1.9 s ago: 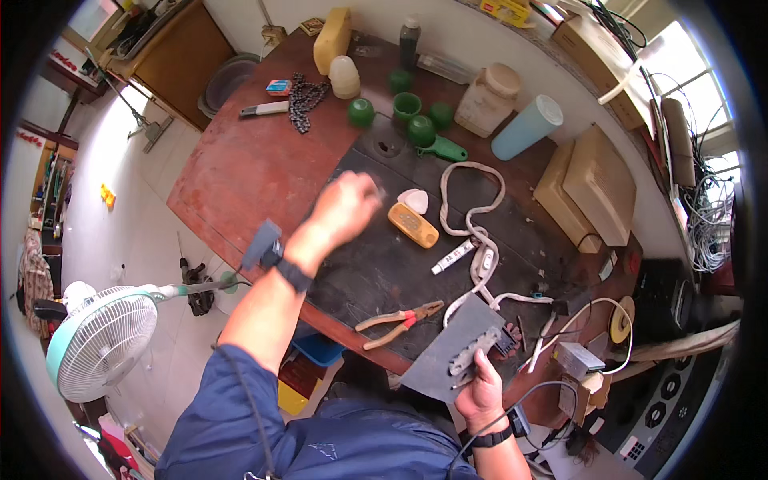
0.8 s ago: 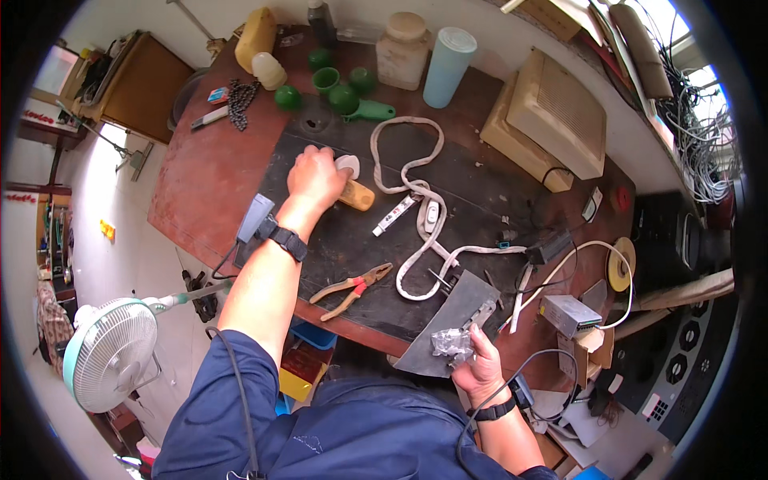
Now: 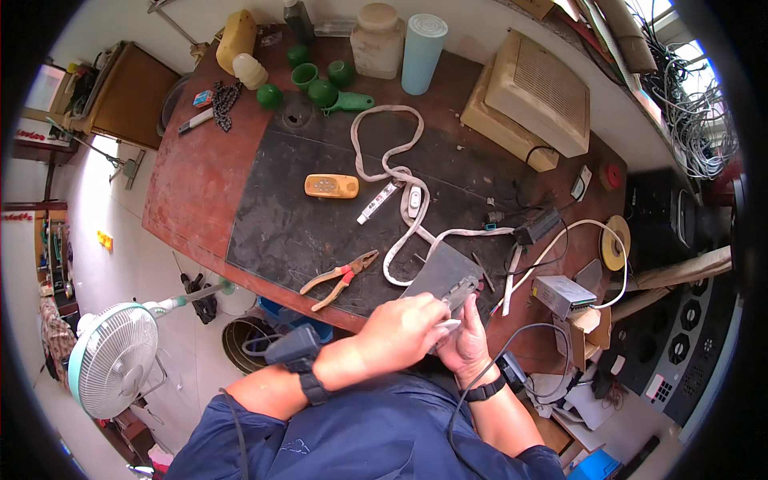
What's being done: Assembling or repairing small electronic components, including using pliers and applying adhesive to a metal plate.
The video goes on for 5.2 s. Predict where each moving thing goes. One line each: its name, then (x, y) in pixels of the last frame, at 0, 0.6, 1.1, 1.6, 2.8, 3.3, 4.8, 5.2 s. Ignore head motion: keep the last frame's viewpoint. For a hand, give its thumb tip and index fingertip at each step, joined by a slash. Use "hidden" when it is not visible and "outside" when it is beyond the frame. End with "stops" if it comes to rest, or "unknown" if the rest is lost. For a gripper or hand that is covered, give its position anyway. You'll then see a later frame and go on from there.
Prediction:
dark gray sheet: (442, 278) (456, 311) (477, 320) (485, 299) (498, 342) (499, 345) (501, 351) (493, 347)
flat metal bracket: (458, 294) (483, 307) (504, 319) (507, 307) (524, 345) (523, 347) (526, 352) (522, 344)
small clear plastic bag: (446, 326) (451, 324) (473, 334) (467, 320) (493, 353) (492, 356) (496, 362) (490, 359)
small white pad: (448, 326) (467, 334) (487, 344) (481, 339) hidden hidden hidden hidden
white adhesive tube: (377, 203) (377, 203) (382, 201) (479, 327) (506, 359) (506, 362) (509, 368) (503, 364)
small teal connector: (491, 226) (491, 226) (491, 226) (491, 226) (486, 222) hidden (444, 137) (444, 137)
thin metal rod: (484, 272) (484, 272) (484, 272) (484, 272) (484, 272) (484, 272) (442, 204) (366, 228)
left hand: (442, 327)/(442, 315) (421, 272)/(419, 263) (373, 221)/(365, 208) (464, 346)/(460, 328) (484, 229)/(476, 221) (487, 221)/(474, 217) (413, 210)/(413, 205) (349, 248)/(351, 248)
right hand: (472, 297)/(442, 287) (473, 315)/(464, 301) (493, 327)/(487, 308) (492, 319)/(483, 305) (509, 355)/(507, 338) (507, 357)/(505, 342) (511, 362)/(506, 347) (507, 360)/(500, 341)

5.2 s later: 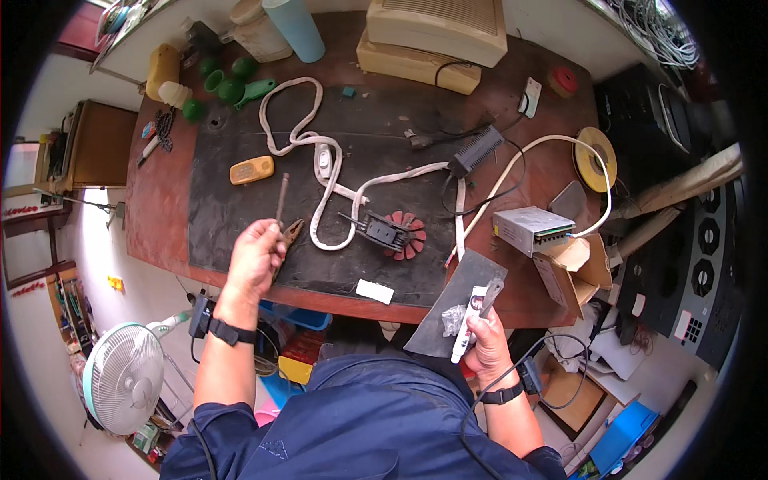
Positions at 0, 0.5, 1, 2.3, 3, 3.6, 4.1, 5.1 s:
dark gray sheet: (455, 305) (439, 320) (453, 318) (451, 324) (468, 324) (460, 324) (458, 328) (464, 337)
flat metal bracket: (491, 298) (473, 296) (487, 295) (476, 296) (497, 297) (488, 295) (487, 298) hidden
small clear plastic bag: (454, 320) (441, 339) (454, 338) (455, 345) (473, 342) (463, 343) (461, 345) hidden
white adhesive tube: (468, 324) (459, 334) (471, 332) (470, 336) (487, 335) (480, 333) (477, 336) (482, 350)
small teal connector: (349, 91) (349, 91) (349, 91) (349, 91) (349, 94) (327, 99) stops
black folding multi-tool: (384, 233) (384, 233) (391, 233) (430, 311) (451, 330) (439, 332) (441, 335) (447, 342)
small red fan impeller: (404, 235) (404, 235) (404, 235) (404, 235) (404, 235) (404, 235) (397, 224) (299, 285)
left hand: (277, 225)/(281, 226) (421, 320)/(425, 327) (376, 247)/(389, 216) (436, 322)/(435, 306) (347, 101)/(340, 89) (389, 220)/(392, 187) (398, 250)/(398, 206) (294, 288)/(312, 265)
right hand: (471, 319)/(466, 297) (459, 332)/(441, 305) (474, 334)/(455, 306) (473, 337)/(447, 308) (492, 338)/(461, 311) (485, 336)/(454, 309) (485, 342)/(451, 313) (488, 346)/(452, 306)

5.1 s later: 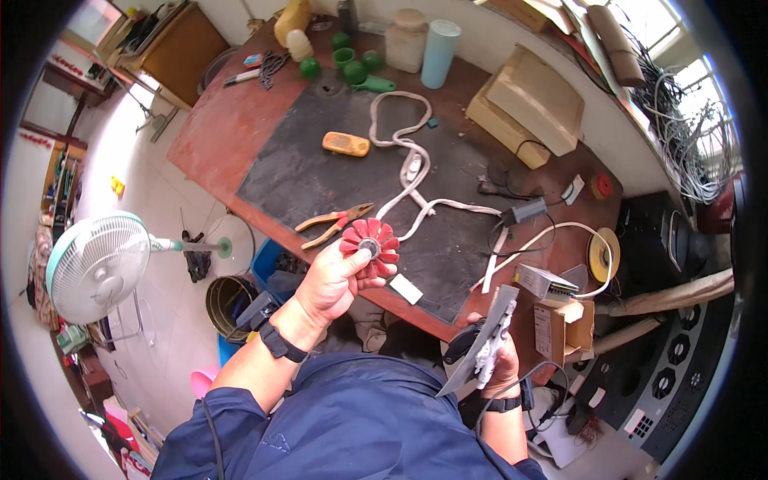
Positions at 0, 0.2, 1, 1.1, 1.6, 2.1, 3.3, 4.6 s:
dark gray sheet: (479, 343) (471, 352) (266, 333) (251, 335) (239, 382) (211, 433) (185, 465) (122, 422)
flat metal bracket: hidden hidden (273, 305) (255, 307) (229, 361) (197, 420) (179, 459) (116, 414)
small clear plastic bag: hidden hidden (274, 346) (259, 346) (247, 391) (217, 438) hidden (123, 424)
white adhesive tube: (490, 358) (480, 368) (284, 340) (267, 339) (247, 383) (214, 433) (188, 466) (122, 421)
small red fan impeller: (370, 248) (333, 266) (217, 361) (221, 377) (231, 423) (234, 470) (188, 478) (123, 437)
left hand: (370, 247)/(385, 237) (332, 265)/(349, 255) (215, 361)/(223, 350) (218, 377)/(224, 365) (228, 423)/(232, 414) (233, 470)/(234, 464) (189, 479)/(190, 477) (124, 437)/(122, 433)
right hand: (500, 351)/(472, 318) (491, 364)/(468, 327) (274, 336)/(277, 322) (257, 336)/(261, 324) (237, 383)/(240, 371) (206, 433)/(208, 424) (185, 467)/(188, 464) (118, 420)/(122, 420)

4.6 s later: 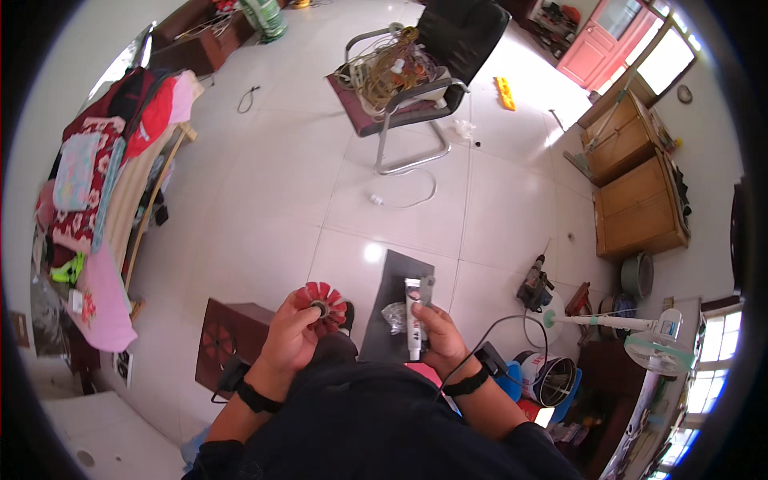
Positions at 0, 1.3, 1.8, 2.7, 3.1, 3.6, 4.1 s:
dark gray sheet: (397, 307) (585, 117) (587, 75) (539, 25) (522, 6) (530, 5) (560, 24)
flat metal bracket: (426, 293) (594, 119) (593, 76) (543, 25) (526, 6) (536, 7) (565, 27)
small clear plastic bag: (394, 317) (586, 120) (590, 78) (542, 27) (523, 7) (529, 5) (559, 23)
white adhesive tube: (413, 318) (593, 126) (594, 80) (545, 28) (527, 8) (533, 6) (561, 24)
black folding multi-tool: hidden (576, 112) (577, 73) (515, 6) outside outside (544, 9)
small red fan impeller: (319, 308) (569, 109) (575, 74) (518, 9) outside outside (542, 7)
left hand: (320, 310)/(323, 293) (578, 114)/(576, 119) (576, 71)/(576, 76) (517, 6)/(514, 9) outside outside (544, 7)/(545, 11)
right hand: (416, 307)/(400, 305) (600, 117)/(579, 119) (598, 74)/(582, 76) (545, 25)/(539, 27) (527, 6)/(523, 8) (536, 5)/(532, 7) (565, 25)/(561, 26)

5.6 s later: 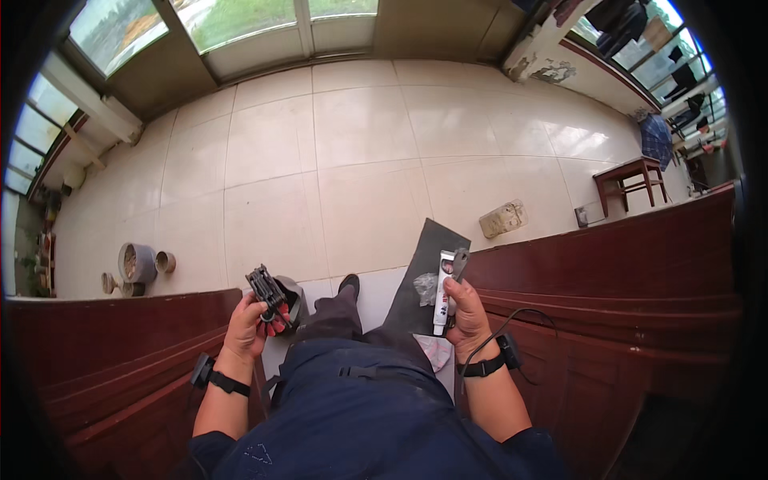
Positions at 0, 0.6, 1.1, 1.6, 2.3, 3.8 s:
dark gray sheet: (426, 278) (381, 281) (445, 222) (531, 185) (596, 186) (650, 189)
flat metal bracket: (460, 265) (396, 263) (465, 214) (546, 189) (600, 193) (652, 193)
small clear plastic bag: (426, 288) (385, 286) (447, 230) (529, 190) hidden hidden
white adhesive tube: (443, 292) (394, 285) (458, 233) (537, 196) (594, 189) (649, 189)
black folding multi-tool: (266, 289) (257, 372) hidden hidden hidden hidden
small red fan impeller: (276, 318) (261, 372) (341, 236) (511, 152) (599, 177) (649, 187)
left hand: (264, 308)/(272, 294) (255, 362)/(257, 362) (340, 235)/(341, 224) (513, 149)/(512, 151) (600, 174)/(597, 173) (650, 185)/(649, 184)
right hand: (448, 281)/(436, 273) (396, 274)/(388, 274) (462, 223)/(452, 220) (542, 193)/(537, 188) (599, 188)/(594, 186) (651, 189)/(648, 189)

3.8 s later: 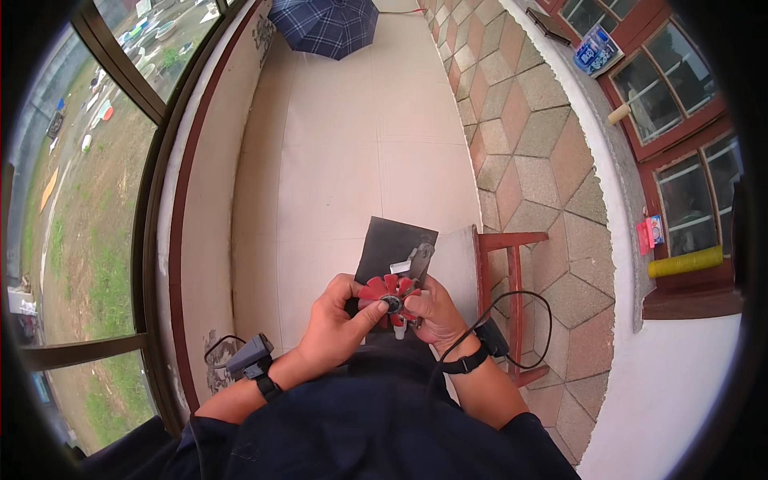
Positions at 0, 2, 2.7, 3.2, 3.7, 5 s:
dark gray sheet: (394, 270) outside outside outside outside outside
flat metal bracket: (418, 265) outside outside outside outside hidden
white adhesive tube: (400, 305) outside outside outside outside outside
black folding multi-tool: hidden (331, 40) outside outside outside outside
small red fan impeller: (390, 302) outside outside outside outside outside
left hand: (383, 304)/(372, 301) (337, 40)/(335, 42) outside outside outside outside
right hand: (405, 296)/(392, 272) outside outside outside outside outside

